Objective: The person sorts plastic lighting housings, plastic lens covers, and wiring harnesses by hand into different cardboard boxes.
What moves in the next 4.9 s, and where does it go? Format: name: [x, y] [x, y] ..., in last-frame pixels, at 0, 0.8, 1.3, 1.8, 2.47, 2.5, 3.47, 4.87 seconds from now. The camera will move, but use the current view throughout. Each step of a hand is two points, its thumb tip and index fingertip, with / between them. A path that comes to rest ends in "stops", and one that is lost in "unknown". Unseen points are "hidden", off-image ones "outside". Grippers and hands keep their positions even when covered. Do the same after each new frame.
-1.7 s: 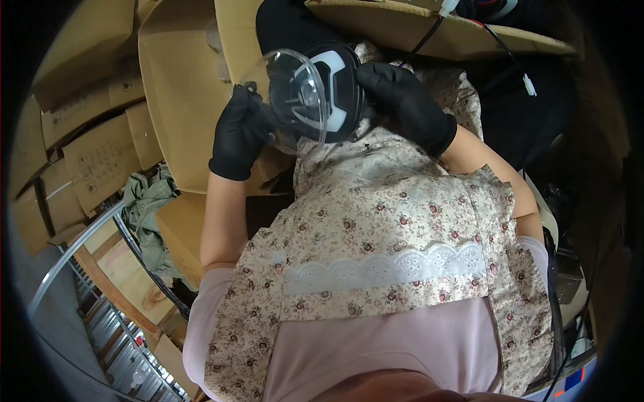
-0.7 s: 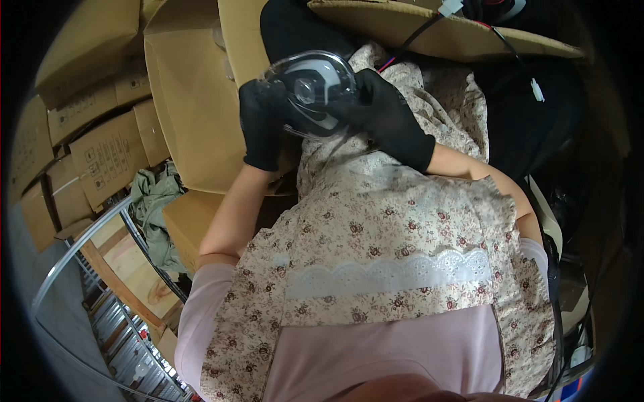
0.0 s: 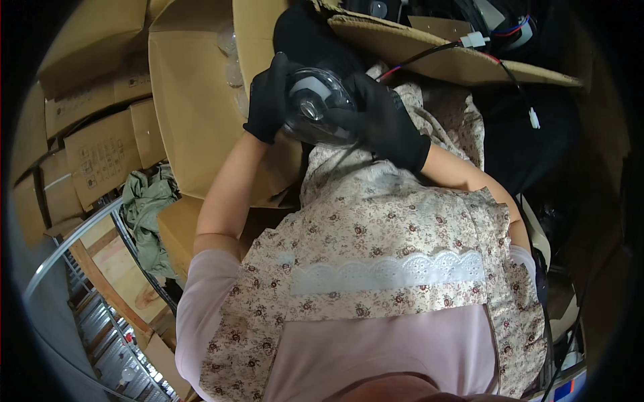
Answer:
black lamp housing with white trim: [320, 105] [339, 130] [322, 100] outside hidden hidden hidden hidden
clear plastic lens cover: [316, 107] [340, 135] [315, 100] outside hidden hidden hidden hidden
black lamp housing with white trim: hidden hidden hidden hidden hidden hidden outside [327, 107]
clear plastic lens cover: hidden hidden hidden hidden hidden hidden [249, 150] [179, 72]
left hand: [290, 65]/[305, 70] [329, 136]/[328, 113] [266, 75]/[302, 61] [248, 50]/[283, 22] [314, 47]/[324, 40] [303, 53]/[315, 46] [233, 157]/[234, 167] [156, 95]/[160, 84]
right hand: [330, 113]/[344, 99] [349, 149]/[354, 121] [321, 145]/[340, 84] [386, 32]/outside unknown

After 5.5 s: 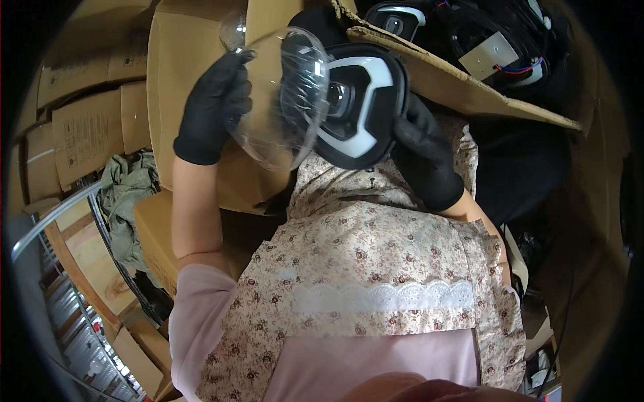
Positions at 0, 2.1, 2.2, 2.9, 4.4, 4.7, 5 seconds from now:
black lamp housing with white trim: [344, 105] [345, 114] [346, 111] [345, 155] hidden hidden hidden
clear plastic lens cover: [277, 98] [340, 116] [342, 113] [343, 161] hidden hidden hidden
left hand: [227, 58]/[251, 54] [329, 82]/[330, 57] [328, 79]/[326, 52] [335, 163]/[336, 140] [274, 55]/[279, 44] [262, 60]/[269, 54] [209, 81]/[211, 80]
right hand: [410, 121]/[377, 87] [352, 125]/[359, 106] [354, 120]/[360, 99] [349, 177]/[359, 148] unknown

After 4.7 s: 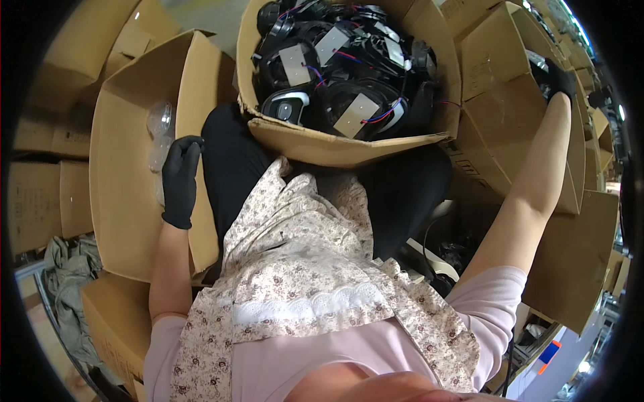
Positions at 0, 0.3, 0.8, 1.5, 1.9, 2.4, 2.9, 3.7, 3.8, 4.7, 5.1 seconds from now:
black lamp housing with white trim: [354, 109] [354, 109] [358, 69] [252, 146] [248, 146] [244, 175] [251, 183] [251, 187] [253, 185] [259, 174] [262, 207]
clear plastic lens cover: hidden hidden [180, 213] [190, 205] [158, 187] [163, 146] [243, 183] [242, 185] [247, 184] [257, 176] [261, 210]
left hand: [205, 136]/[209, 131] [158, 149]/[159, 149] [181, 206]/[182, 214] [185, 203]/[184, 214] [154, 177]/[148, 180] [130, 158]/[141, 145] [214, 162]/[220, 164] [222, 165]/[223, 167] [225, 168]/[225, 167] [245, 155]/[244, 136] [252, 200]/[255, 179]
right hand: [553, 76]/[565, 68] [395, 67]/[384, 50] [376, 72]/[370, 63] [252, 157]/[259, 105] [246, 145]/[242, 116] [249, 165]/[254, 146] [285, 171]/[280, 175] [287, 172]/[279, 184] [289, 172]/[280, 182] [271, 179]/[279, 167] [268, 220]/[277, 191]

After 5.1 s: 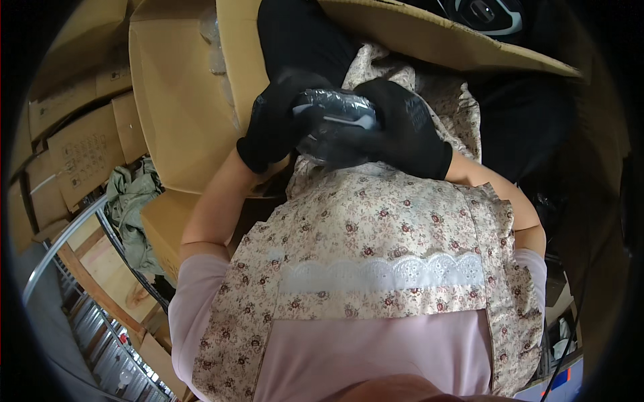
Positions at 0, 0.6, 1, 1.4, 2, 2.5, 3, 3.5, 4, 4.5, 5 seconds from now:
black lamp housing with white trim: [336, 119] [335, 116] [341, 65] [311, 37] hidden hidden hidden hidden hidden hidden hidden
clear plastic lens cover: [335, 125] [334, 122] [318, 63] [292, 33] hidden hidden hidden hidden hidden hidden hidden
black lamp housing with white trim: hidden hidden hidden hidden hidden hidden outside outside outside [333, 62] [322, 93]
clear plastic lens cover: hidden hidden hidden hidden hidden hidden [245, 127] [233, 88] [150, 52] [214, 53] [314, 94]
left hand: [322, 112]/[322, 83] [319, 99]/[312, 75] [302, 41]/[339, 29] [231, 43]/[267, 3] [254, 7]/outside [204, 62]/[211, 57] [231, 118]/[235, 125] [234, 83]/[235, 87] [137, 67]/[135, 65] [161, 59]/[185, 37] [272, 70]/[280, 57]
right hand: [345, 138]/[356, 98] [338, 121]/[348, 96] [446, 24]/outside [325, 131]/[348, 11] unknown

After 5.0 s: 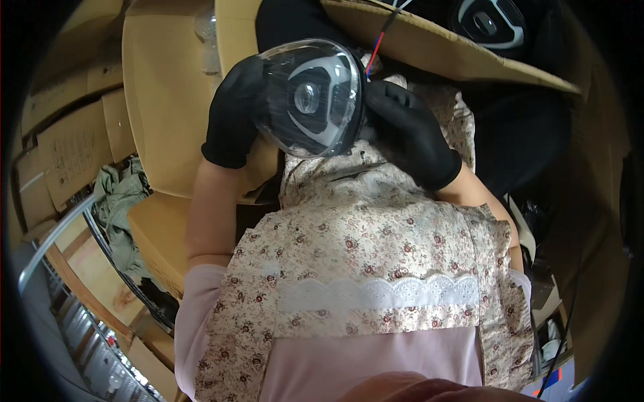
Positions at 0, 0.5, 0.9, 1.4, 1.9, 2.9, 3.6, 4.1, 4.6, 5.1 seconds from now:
black lamp housing with white trim: [314, 98] [308, 101] [315, 104] [321, 98] [352, 84] [325, 136] [319, 101] [406, 21] hidden hidden
clear plastic lens cover: [305, 98] [298, 100] [310, 105] [317, 101] [352, 90] [324, 143] [312, 110] [362, 42] hidden hidden
left hand: [262, 72]/[271, 59] [269, 85]/[262, 73] [284, 86]/[273, 74] [313, 64]/[317, 61] [294, 66]/[281, 2] [310, 130]/[305, 106] [285, 64]/[288, 52] [246, 20]/[251, 1] [251, 23]/[266, 15] [244, 32]/[250, 25]
right hand: [376, 95]/[358, 99] [361, 100]/[348, 102] [337, 114]/[353, 118] [332, 114]/[348, 109] [373, 53]/[346, 47] [331, 146]/[341, 115] [325, 142]/[346, 94] [442, 65]/[486, 25] unknown

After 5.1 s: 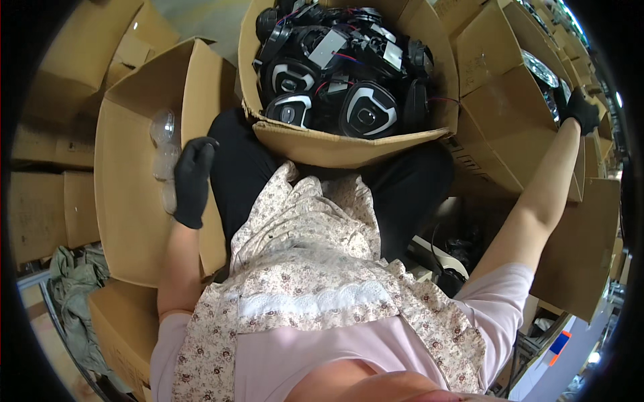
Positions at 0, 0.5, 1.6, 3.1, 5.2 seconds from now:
black lamp housing with white trim: [368, 111] [386, 115] [339, 89] [255, 200] [256, 194]
clear plastic lens cover: hidden hidden [212, 231] [245, 201] [254, 198]
left hand: [208, 146]/[212, 142] [161, 193]/[158, 194] [218, 191]/[220, 194] [263, 172]/[269, 156] [216, 161]/[220, 147]
right hand: [569, 93]/[576, 94] [392, 107]/[384, 96] [387, 95]/[387, 81] [287, 187]/[276, 190] [275, 214]/[280, 199]

